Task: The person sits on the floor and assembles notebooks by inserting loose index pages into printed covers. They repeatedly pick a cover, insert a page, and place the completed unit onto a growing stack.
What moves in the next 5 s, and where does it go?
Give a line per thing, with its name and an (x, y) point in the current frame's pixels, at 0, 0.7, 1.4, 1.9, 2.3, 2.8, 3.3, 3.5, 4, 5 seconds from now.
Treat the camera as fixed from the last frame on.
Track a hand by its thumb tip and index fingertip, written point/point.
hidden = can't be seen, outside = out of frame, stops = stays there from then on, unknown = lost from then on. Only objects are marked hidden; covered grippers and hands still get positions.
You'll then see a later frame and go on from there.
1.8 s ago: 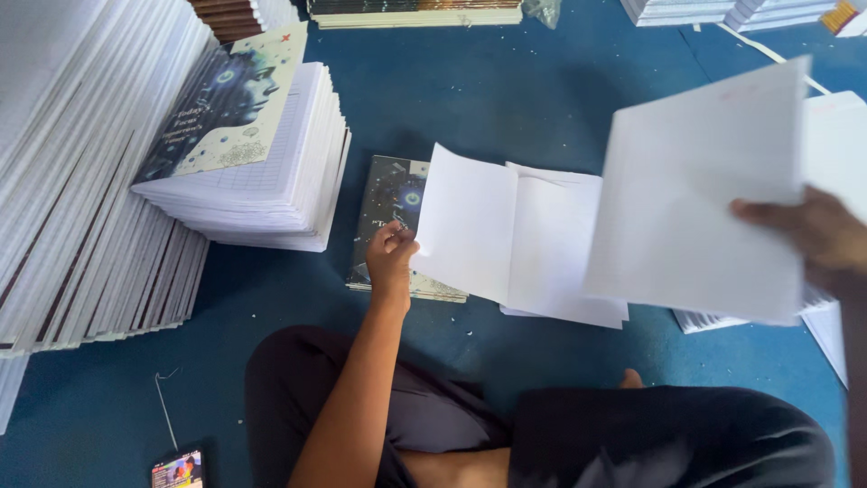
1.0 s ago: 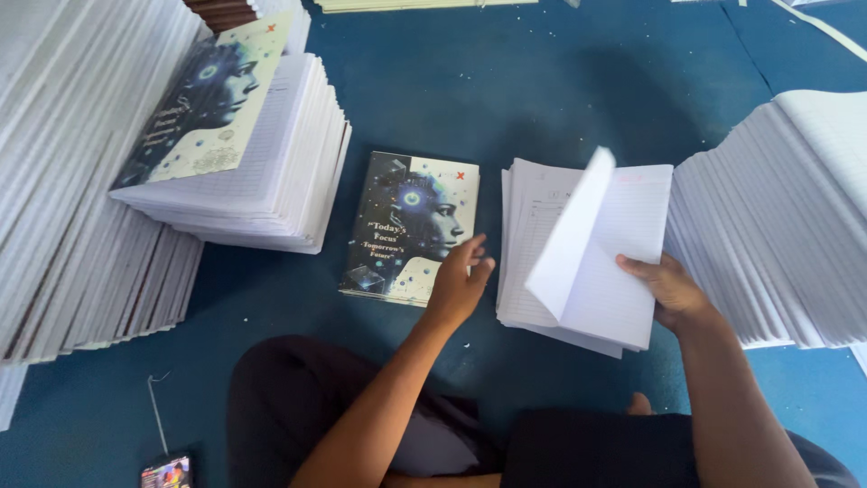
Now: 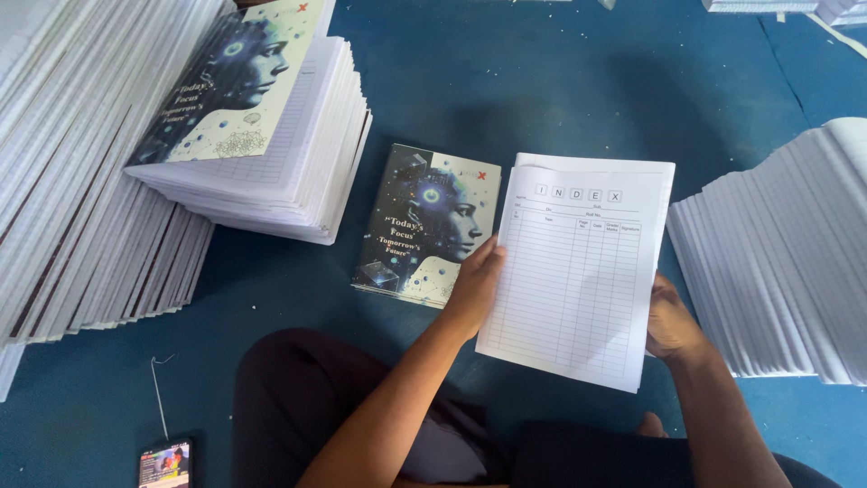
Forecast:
folded index sheet: (577, 271) (566, 273) (564, 279) (562, 283) (561, 283) (560, 278) (555, 278) (552, 279) (593, 280) (601, 292)
left hand: (504, 249)/(519, 236) (500, 247)/(504, 219) (493, 243)/(499, 218) (500, 249)/(514, 248) (512, 261)/(520, 255) (508, 250)/(523, 247) (511, 257)/(520, 253) (508, 257)/(516, 254) (486, 263)/(473, 244) (431, 273)/(424, 276)
right hand: (615, 277)/(602, 272) (606, 284)/(601, 271) (601, 293)/(598, 277) (598, 289)/(600, 279) (598, 283)/(600, 279) (624, 264)/(587, 269) (624, 270)/(593, 262) (580, 293)/(591, 275) (617, 289)/(623, 265) (625, 301)/(634, 284)

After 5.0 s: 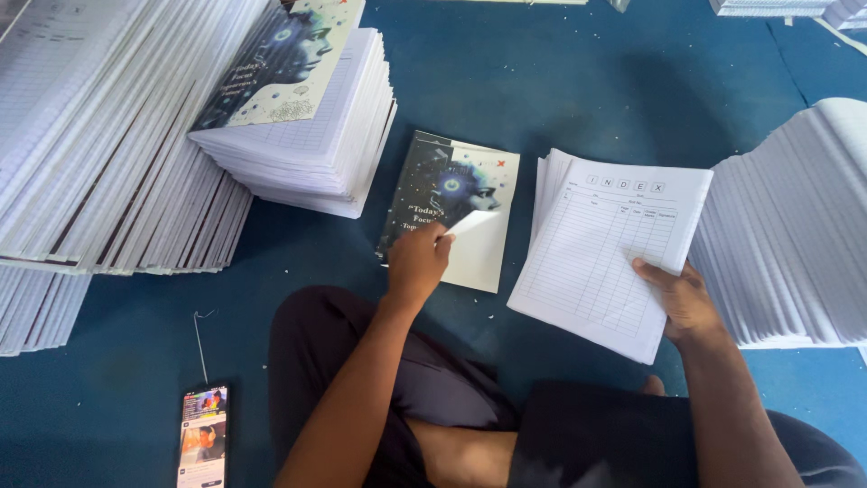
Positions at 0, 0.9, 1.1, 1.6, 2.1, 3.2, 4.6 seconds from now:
folded index sheet: (612, 258) (576, 180) (586, 163) (509, 84) hidden hidden hidden
printed notebook cover with robot face: (450, 206) (496, 204) (494, 213) (500, 209) (512, 204) (516, 203) (525, 198)
left hand: (451, 235)/(444, 238) (498, 268)/(488, 244) (491, 252)/(474, 231) (413, 197)/(412, 167) (419, 190)/(418, 162) (426, 191)/(424, 163) (451, 202)/(462, 199)
right hand: (635, 263)/(644, 252) (540, 218)/(536, 210) (543, 216)/(538, 204) (554, 213)/(553, 201) (566, 210)/(564, 198) (569, 215)/(568, 197) (597, 196)/(581, 197)

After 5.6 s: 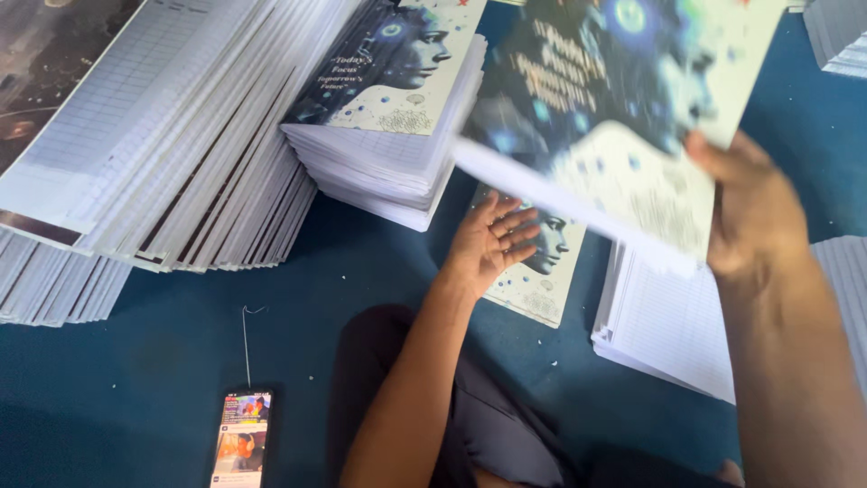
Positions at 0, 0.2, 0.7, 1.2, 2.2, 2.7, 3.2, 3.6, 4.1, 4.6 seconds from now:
printed notebook cover with robot face: (616, 102) (535, 25) (390, 15) (388, 65) (388, 72) (399, 69) (400, 72) (399, 68) (399, 69) (400, 78)
left hand: (493, 197)/(517, 205) (492, 195)/(515, 204) (499, 192)/(522, 202) (501, 192)/(525, 202) (499, 217)/(500, 229) (392, 51)/(372, 11) (404, 72)/(368, 29) stops
right hand: (694, 140)/(675, 120) (628, 20)/(614, 8) (447, 21)/(445, 18) (429, 80)/(430, 82) (428, 98)/(453, 79) (431, 99)/(456, 79) (429, 98)/(476, 65) (430, 97)/(477, 64) (431, 95)/(477, 65) (524, 164)/(547, 142)

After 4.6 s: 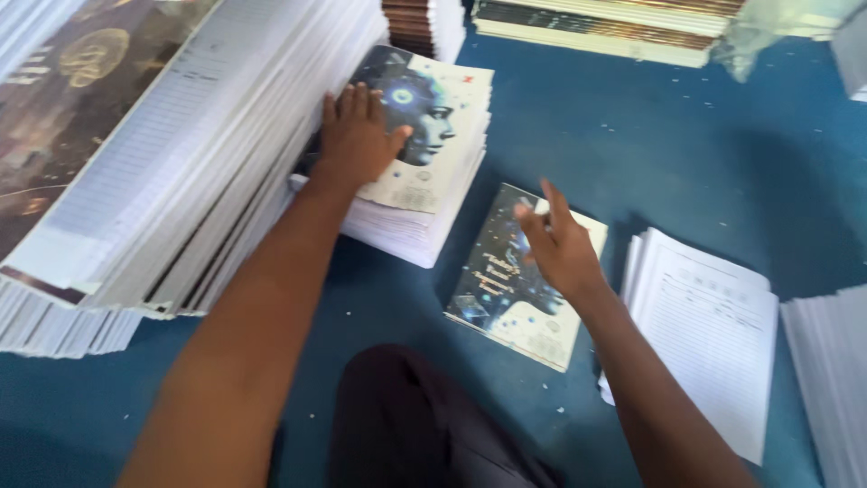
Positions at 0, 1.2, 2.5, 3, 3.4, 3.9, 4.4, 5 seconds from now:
printed notebook cover with robot face: (404, 129) (432, 133) stops
folded index sheet: (702, 339) (702, 340) (688, 324) (670, 322) (662, 323) (679, 331) (683, 334) (683, 337)
left hand: (408, 128)/(377, 88) (619, 391)/(642, 354) (623, 320)/(617, 323) (579, 311)/(578, 305) (546, 295)/(541, 279) (551, 297)/(540, 272) (569, 303)/(564, 282) (576, 309)/(568, 286)
right hand: (523, 212)/(549, 184) (673, 404)/(747, 434) (649, 382)/(667, 340) (670, 370)/(700, 345) (662, 384)/(694, 360) (797, 376)/(842, 355) outside outside

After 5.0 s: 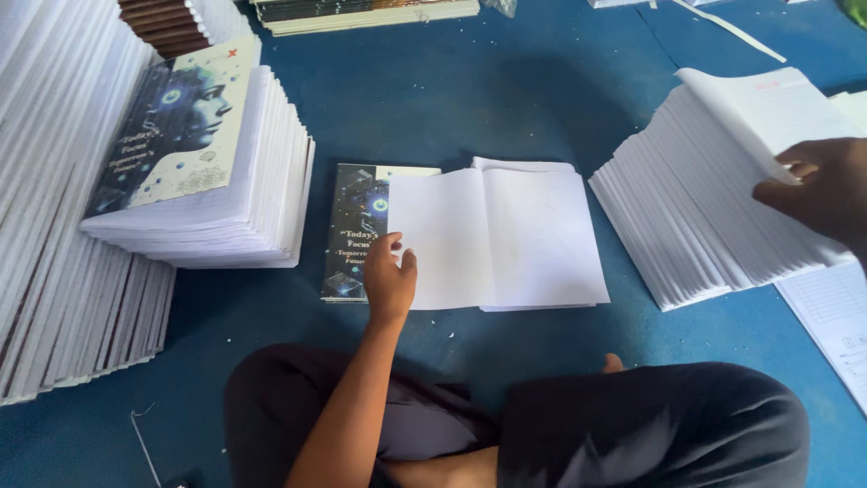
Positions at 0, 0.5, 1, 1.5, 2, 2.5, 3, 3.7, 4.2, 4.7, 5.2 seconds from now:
folded index sheet: (485, 239) (485, 236) (483, 238) (473, 241) (455, 237) (520, 246) (500, 253) (493, 252) (493, 253) (494, 256) (492, 245)
bundle of ruled pages: (772, 142) (779, 163) (774, 173) (725, 165) (547, 223) (532, 155) (493, 145) hidden hidden hidden hidden
left hand: (410, 252)/(398, 235) (421, 277)/(378, 263) (407, 277)/(377, 247) (398, 250)/(403, 246) (421, 237)/(445, 241) (464, 270)/(457, 247) (434, 239)/(454, 237) (422, 237)/(447, 238) (419, 235)/(445, 235) (426, 236)/(448, 240) (436, 235)/(458, 233)
right hand: (761, 192)/(781, 170) (783, 162)/(799, 175) (779, 157)/(793, 166) (738, 164)/(747, 167) (585, 224)/(589, 208) (562, 234)/(561, 226) (553, 227)/(538, 223) (541, 245)/(528, 229) (532, 252)/(524, 231) (532, 255)/(529, 233) (533, 232)/(521, 236)

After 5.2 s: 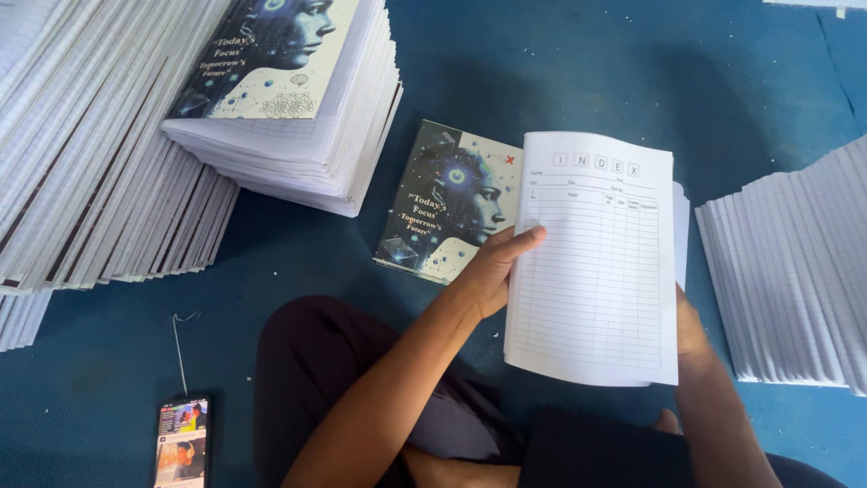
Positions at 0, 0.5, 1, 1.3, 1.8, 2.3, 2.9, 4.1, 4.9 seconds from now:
folded index sheet: (593, 258) (581, 254) (599, 265) (623, 266) (622, 269) (575, 239) (579, 167) hidden hidden
printed notebook cover with robot face: (450, 203) (450, 203) (450, 203) (454, 216) (454, 215) (453, 168) (488, 215) (504, 216) (506, 201)
left hand: (540, 232)/(559, 234) (530, 224)/(547, 228) (518, 247)/(509, 245) (459, 298)/(466, 261) (459, 252)/(455, 255) (451, 217)/(438, 216) (469, 228)/(453, 213) (423, 196)/(418, 165) (438, 207)/(433, 176)
right hand: (647, 256)/(624, 254) (674, 266)/(622, 261) (630, 293)/(636, 272) (646, 290)/(658, 271) (648, 292)/(660, 274) (592, 264)/(605, 246) (541, 230)/(538, 214) (547, 249)/(546, 229) (570, 237)/(558, 227)

